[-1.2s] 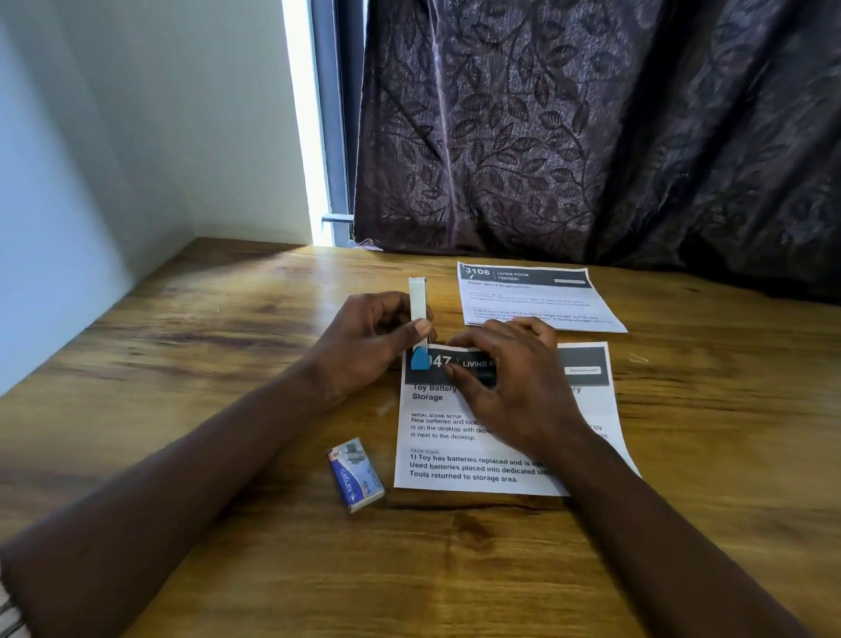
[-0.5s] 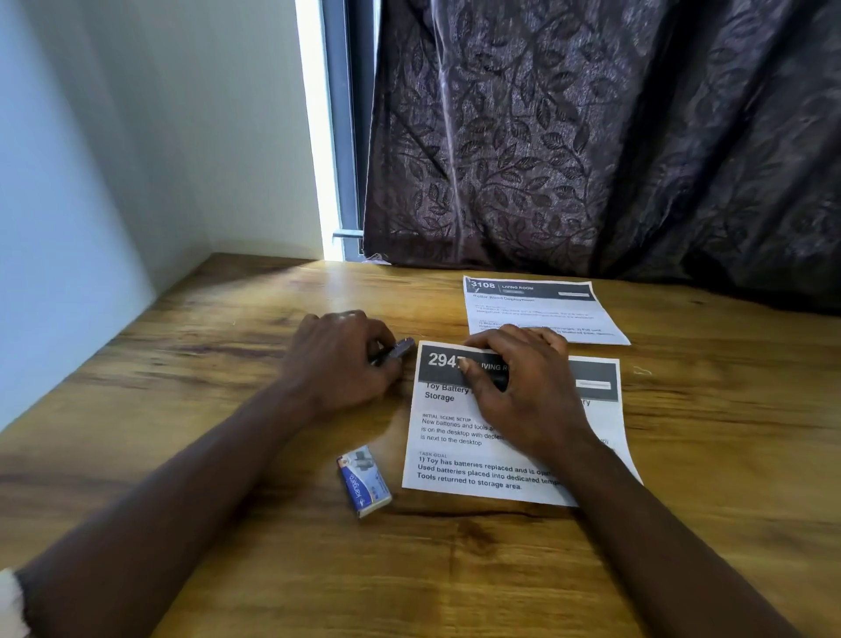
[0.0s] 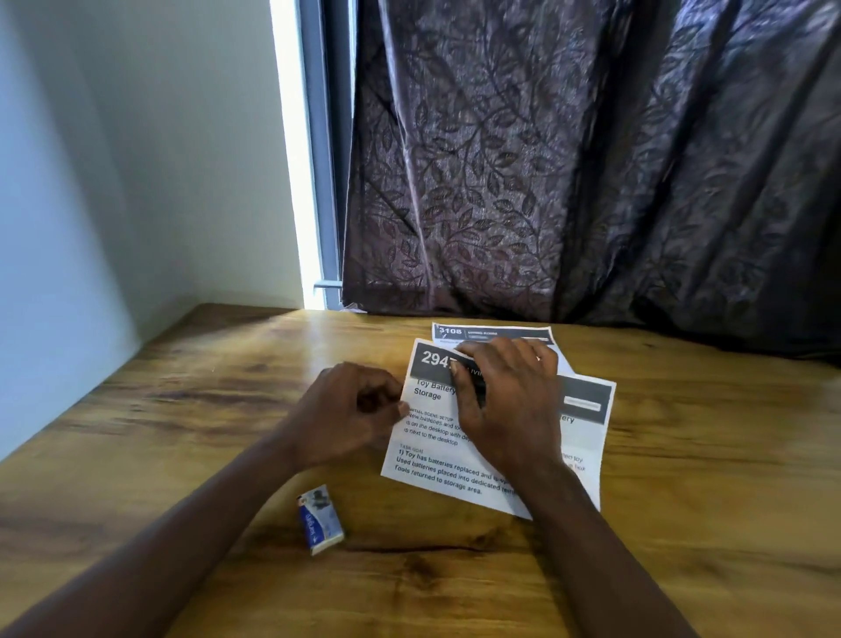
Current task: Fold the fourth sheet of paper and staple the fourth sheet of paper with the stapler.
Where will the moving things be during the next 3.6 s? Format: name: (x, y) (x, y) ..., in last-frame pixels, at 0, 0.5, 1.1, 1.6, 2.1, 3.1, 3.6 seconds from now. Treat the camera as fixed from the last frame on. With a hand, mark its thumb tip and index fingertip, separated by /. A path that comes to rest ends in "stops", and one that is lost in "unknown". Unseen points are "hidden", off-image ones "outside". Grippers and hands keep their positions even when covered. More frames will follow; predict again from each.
small blue and silver stapler: (349, 401) (347, 408) (347, 408) (347, 408) (347, 408) (455, 414) (513, 433)
folded printed sheet numbered 2947: (499, 424) (494, 326) (498, 352) stops
blue and white staple box: (319, 518) (319, 518) (319, 518) (319, 518) (319, 518) (576, 419) (574, 424)
left hand: (405, 405)/(409, 405) (423, 318)/(427, 320) (461, 358)/(433, 333) (459, 379)/(444, 350) (370, 399)/(356, 368) (481, 406)/(452, 398) (540, 445)/(501, 405)
right hand: (457, 361)/(467, 349) (579, 385)/(598, 354) (566, 382)/(571, 358) (564, 382)/(569, 368) (410, 413)/(426, 413) (562, 409)/(588, 429) (543, 412)/(590, 423)

